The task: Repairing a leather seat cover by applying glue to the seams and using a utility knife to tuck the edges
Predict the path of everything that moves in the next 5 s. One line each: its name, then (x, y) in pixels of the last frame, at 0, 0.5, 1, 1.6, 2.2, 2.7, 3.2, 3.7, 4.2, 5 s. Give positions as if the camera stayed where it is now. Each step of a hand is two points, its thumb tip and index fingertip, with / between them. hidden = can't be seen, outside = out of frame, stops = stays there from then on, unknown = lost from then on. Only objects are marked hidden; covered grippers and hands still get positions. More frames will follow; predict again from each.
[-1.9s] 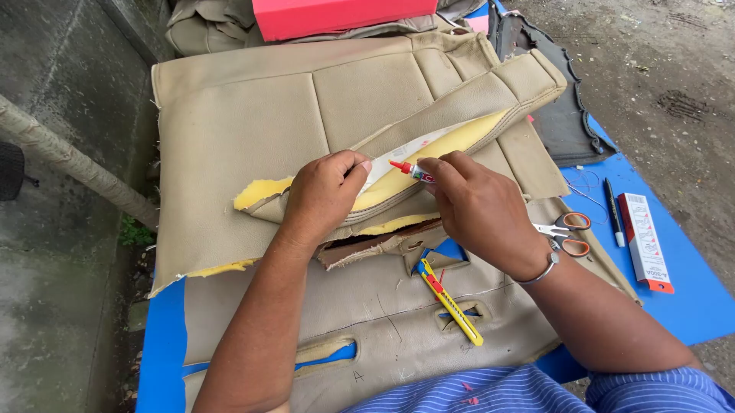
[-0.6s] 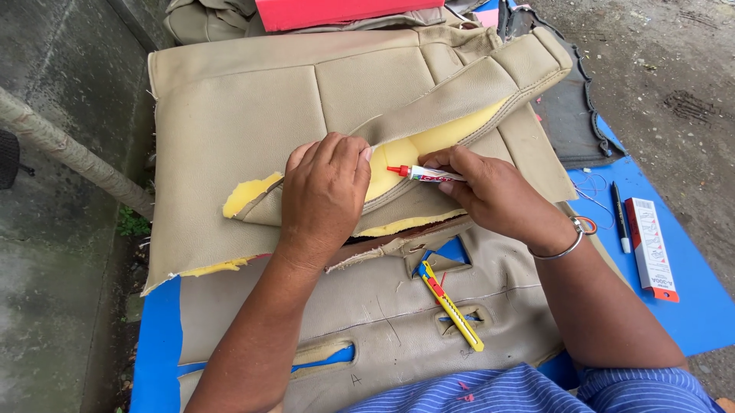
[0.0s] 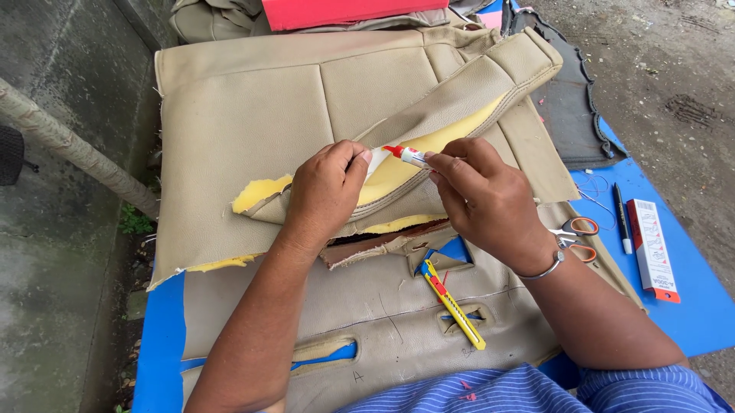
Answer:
white glue tube with red nozzle: (420, 158) (416, 179) (402, 196) (396, 201) (393, 201) (392, 205) (402, 190) (410, 177) (450, 173) (446, 168)
left hand: (363, 152)/(365, 159) (368, 188)/(376, 162) (355, 177)/(367, 141) (352, 186)/(349, 191) (347, 181)/(346, 189) (349, 183)/(345, 190) (348, 182)/(346, 190) (348, 182)/(346, 188) (349, 182)/(344, 189) (348, 184)/(355, 173)
right hand: (435, 172)/(428, 162) (414, 188)/(409, 179) (399, 209)/(391, 195) (391, 210)/(384, 199) (392, 211)/(381, 200) (391, 213)/(382, 202) (398, 199)/(390, 188) (407, 185)/(402, 177) (446, 177)/(444, 167) (442, 176)/(436, 164)

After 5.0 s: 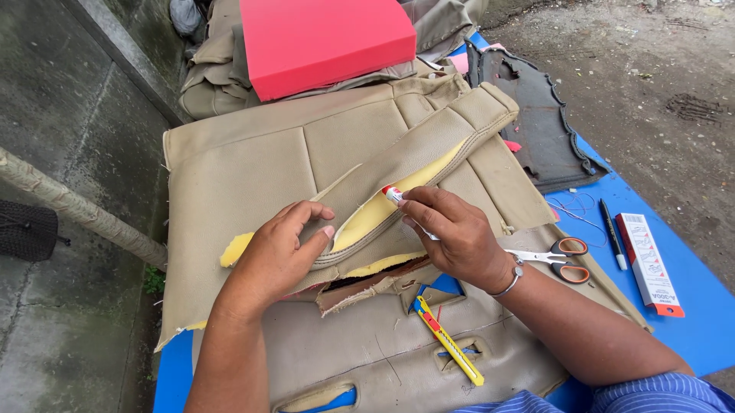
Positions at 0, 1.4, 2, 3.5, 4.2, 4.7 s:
white glue tube with red nozzle: (408, 210) (403, 212) (391, 224) (441, 174) (466, 154) (473, 151)
left hand: (323, 234)/(330, 222) (374, 191)/(378, 189) stops
right hand: (406, 217)/(398, 208) (404, 221)/(396, 214) (392, 234)/(381, 226) (440, 179)/(435, 172) (464, 157)/(462, 150) (469, 153)/(468, 146)

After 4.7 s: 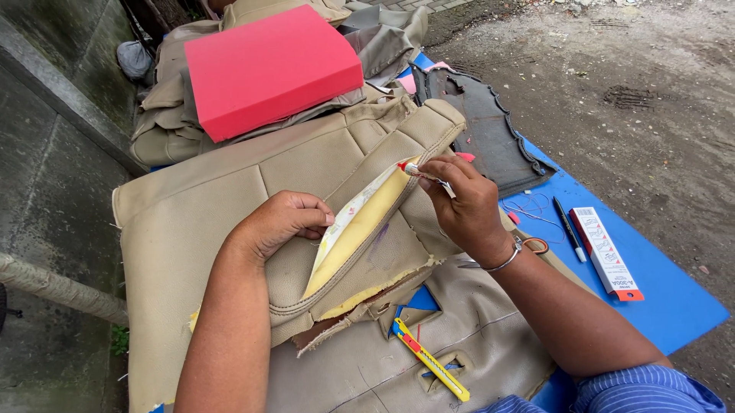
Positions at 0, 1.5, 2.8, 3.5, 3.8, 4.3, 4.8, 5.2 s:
white glue tube with red nozzle: (424, 176) (382, 212) (332, 302) (346, 256) (352, 248) (365, 227) (377, 213) (432, 171)
right hand: (420, 177)/(418, 171) (382, 217)/(377, 211) (336, 312)/(326, 307) (351, 263)/(341, 257) (353, 256)/(343, 250) (366, 233)/(358, 225) (379, 216)/(374, 210) (426, 173)/(430, 161)

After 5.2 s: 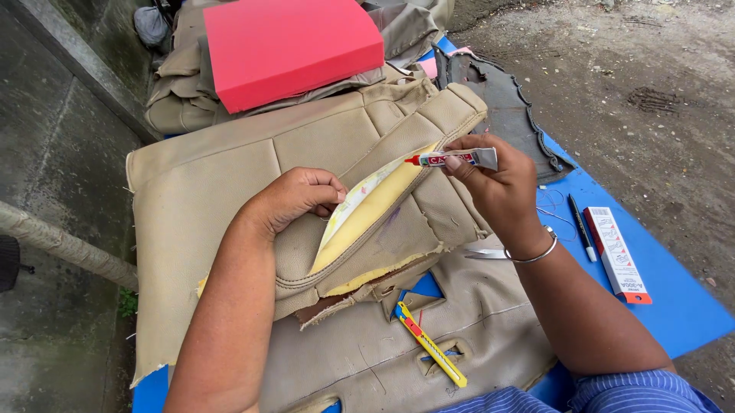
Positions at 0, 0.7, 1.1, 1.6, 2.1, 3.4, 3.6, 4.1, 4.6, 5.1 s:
white glue tube with red nozzle: (454, 158) (544, 114) (527, 120) (477, 155) (471, 155) (474, 159) (470, 160) (468, 159) (466, 152) (453, 164)
long beige leather seat cover strip with yellow foam: (358, 197) (382, 190) (370, 188) (364, 193) (361, 196) stops
left hand: (345, 199)/(348, 197) (429, 155)/(420, 152) (412, 149)/(403, 141) (409, 144)/(403, 142) (407, 145)/(403, 144) (426, 152)/(415, 145) (427, 155)/(416, 146) (420, 150)/(411, 145) (410, 146)/(405, 145) (412, 148)/(405, 146)
right hand: (447, 159)/(452, 147) (529, 106)/(515, 105) (506, 116)/(504, 111) (454, 158)/(452, 151) (450, 161)/(449, 155) (455, 162)/(451, 158) (454, 163)/(449, 159) (453, 162)/(451, 158) (453, 163)/(450, 158) (440, 172)/(436, 166)

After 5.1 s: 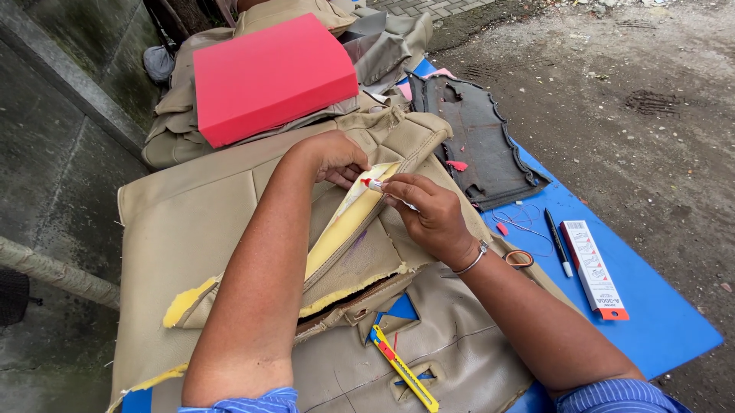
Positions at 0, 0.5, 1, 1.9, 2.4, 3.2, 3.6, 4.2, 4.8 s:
white glue tube with red nozzle: (387, 192) (372, 214) (406, 193) (567, 199) (541, 222) (506, 254) stops
long beige leather seat cover strip with yellow foam: (328, 224) (327, 222) (329, 225) (324, 231) (324, 231) (311, 228) stops
left hand: (376, 171)/(372, 169) (374, 171)/(369, 168) (378, 173)/(370, 167) (388, 375)/(393, 361) (332, 292)/(324, 254) (318, 273)/(315, 245) (328, 261)/(313, 233) (323, 258)/(319, 240) (356, 269)/(334, 234)
right hand: (388, 196)/(382, 191) (369, 214)/(364, 209) (406, 188)/(405, 180) (579, 206)/(576, 191) (501, 239)/(502, 217) (352, 230)/(340, 217) (328, 239)/(323, 232) (343, 236)/(330, 232) (353, 256)/(333, 243)

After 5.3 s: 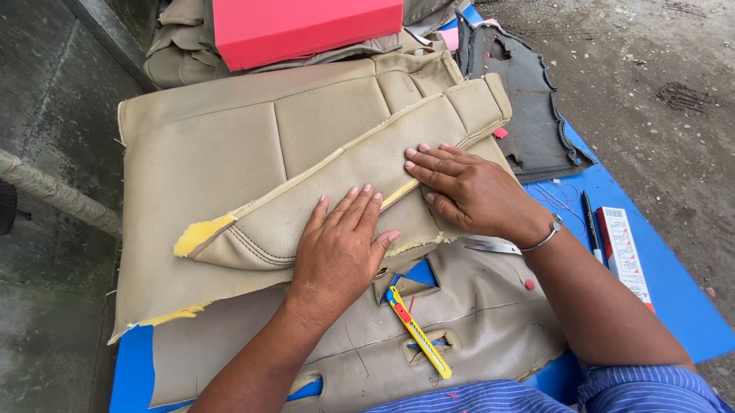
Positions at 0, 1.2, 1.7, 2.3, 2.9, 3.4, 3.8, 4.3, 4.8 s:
long beige leather seat cover strip with yellow foam: (358, 177) (359, 180) (355, 187) (354, 190) (355, 187) (352, 185) stops
yellow utility knife: (418, 334) (418, 334) (418, 334) (418, 334) (419, 334) (359, 231) (339, 215) (349, 223) (358, 251)
left hand: (397, 234)/(378, 196) (405, 191)/(404, 172) (343, 239)/(339, 209) (328, 251)/(327, 227) (318, 261)/(321, 219) (303, 252)/(311, 242) (303, 254)/(303, 249) (295, 256)/(296, 253) (304, 261)/(302, 251)
right hand: (426, 196)/(403, 169) (417, 200)/(402, 158) (387, 220)/(369, 182) (389, 226)/(370, 198) (425, 351)/(396, 328) (369, 244)/(345, 225) (333, 220)/(320, 226) (312, 239)/(313, 235) (318, 250)/(326, 254)

